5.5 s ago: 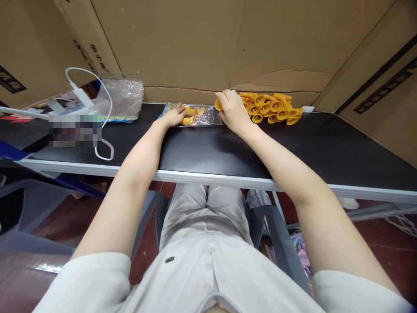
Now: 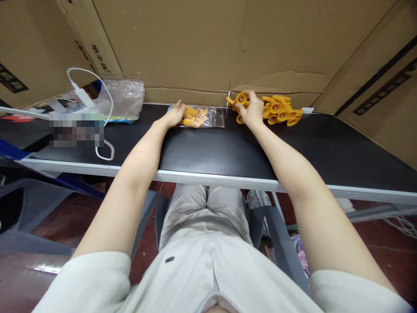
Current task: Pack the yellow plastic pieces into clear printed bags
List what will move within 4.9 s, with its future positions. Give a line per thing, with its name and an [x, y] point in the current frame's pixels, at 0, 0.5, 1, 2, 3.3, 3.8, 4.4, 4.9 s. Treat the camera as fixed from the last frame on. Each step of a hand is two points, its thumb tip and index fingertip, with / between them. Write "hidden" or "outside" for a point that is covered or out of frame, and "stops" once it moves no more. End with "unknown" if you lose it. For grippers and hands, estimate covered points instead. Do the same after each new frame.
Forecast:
yellow plastic horn piece: [242, 99] [236, 93] [229, 113] [217, 119] [208, 122] [206, 123] [203, 124] hidden
left hand: [186, 105]/[185, 102] [185, 105]/[183, 103] [184, 104]/[184, 103] [189, 105]/[189, 105] [197, 99]/[203, 108] [191, 110]/[192, 103] [192, 105]/[198, 111] [185, 112]/[190, 104]
right hand: [238, 102]/[240, 92] [224, 93]/[231, 81] [221, 119]/[222, 107] [225, 126]/[232, 122] [210, 124]/[212, 119] [208, 124]/[213, 121] [210, 126]/[212, 122] [206, 114]/[212, 123]

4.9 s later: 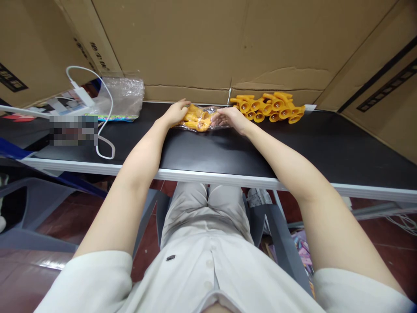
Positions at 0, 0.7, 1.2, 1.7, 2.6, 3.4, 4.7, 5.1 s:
clear printed bag: [200, 118] [200, 121] [203, 127] [207, 128] stops
left hand: [185, 110]/[191, 102] [186, 110]/[190, 107] [188, 112]/[191, 110] [194, 112]/[195, 114] [196, 112]/[195, 110] [192, 115]/[193, 110] [188, 119]/[189, 113] [189, 116]/[191, 114]
right hand: [206, 112]/[213, 121] [225, 112]/[228, 110] [225, 114]/[227, 120] [225, 113]/[224, 114] [226, 117]/[227, 111] [225, 117]/[227, 112] [229, 120]/[228, 114] [229, 119]/[227, 116]

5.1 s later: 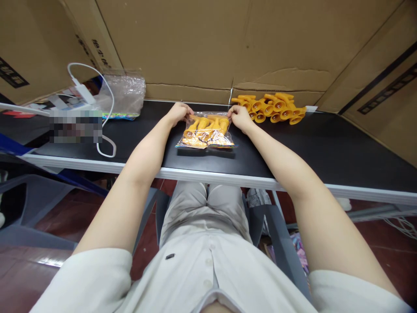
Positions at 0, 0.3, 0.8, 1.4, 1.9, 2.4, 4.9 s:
clear printed bag: [207, 130] [207, 131] [207, 130] [207, 131] [208, 134] [218, 107] hidden
left hand: [190, 115]/[192, 113] [193, 115]/[194, 114] [195, 117]/[197, 110] [200, 111]/[203, 104] [205, 110]/[209, 103] [183, 104]/[185, 95] [184, 109]/[187, 102]
right hand: [230, 119]/[228, 116] [232, 118]/[228, 117] [230, 114]/[229, 117] [220, 114]/[229, 114] [218, 117]/[223, 119] [239, 93]/[238, 95] unknown

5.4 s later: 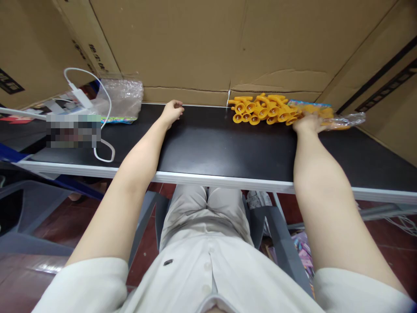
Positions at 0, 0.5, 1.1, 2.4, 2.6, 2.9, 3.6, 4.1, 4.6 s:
clear printed bag: hidden hidden [122, 101] [192, 87] [204, 105] [201, 113] [185, 111] [178, 110] [177, 109]
yellow plastic horn piece: hidden hidden hidden hidden hidden [242, 105] [242, 103] [239, 100] [246, 94]
yellow plastic horn piece: hidden hidden hidden hidden hidden [234, 103] [228, 103] [226, 105] [221, 110]
left hand: [182, 112]/[184, 105] [180, 114]/[184, 109] [162, 118]/[148, 106] [183, 110]/[195, 102] [185, 115]/[194, 106] [182, 115]/[185, 111] [177, 119]/[172, 116] [174, 119]/[166, 116] [173, 117]/[165, 114]
right hand: [295, 122]/[301, 113] [309, 110]/[305, 105] [244, 100]/[234, 95] [234, 122]/[230, 119] [234, 122]/[231, 118] [233, 122]/[231, 115] [240, 105]/[242, 101] [242, 109]/[238, 98] [251, 97]/[246, 90]

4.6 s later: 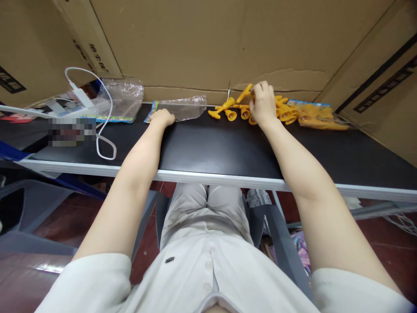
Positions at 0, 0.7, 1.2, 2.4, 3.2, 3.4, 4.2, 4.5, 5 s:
clear printed bag: [177, 109] [174, 112] hidden [176, 112] [189, 116] [189, 116] [216, 118] [212, 119] [212, 120]
yellow plastic horn piece: [246, 93] [210, 109] [208, 120] [214, 115] [207, 120] [207, 120] [206, 117] [203, 120] [202, 122]
right hand: [250, 96]/[246, 90] [209, 114]/[217, 109] [217, 126]/[220, 122] [216, 121]/[217, 114] [214, 128]/[215, 119] [213, 127]/[215, 119] [212, 125]/[218, 120] [207, 127]/[216, 123] [208, 129]/[211, 119]

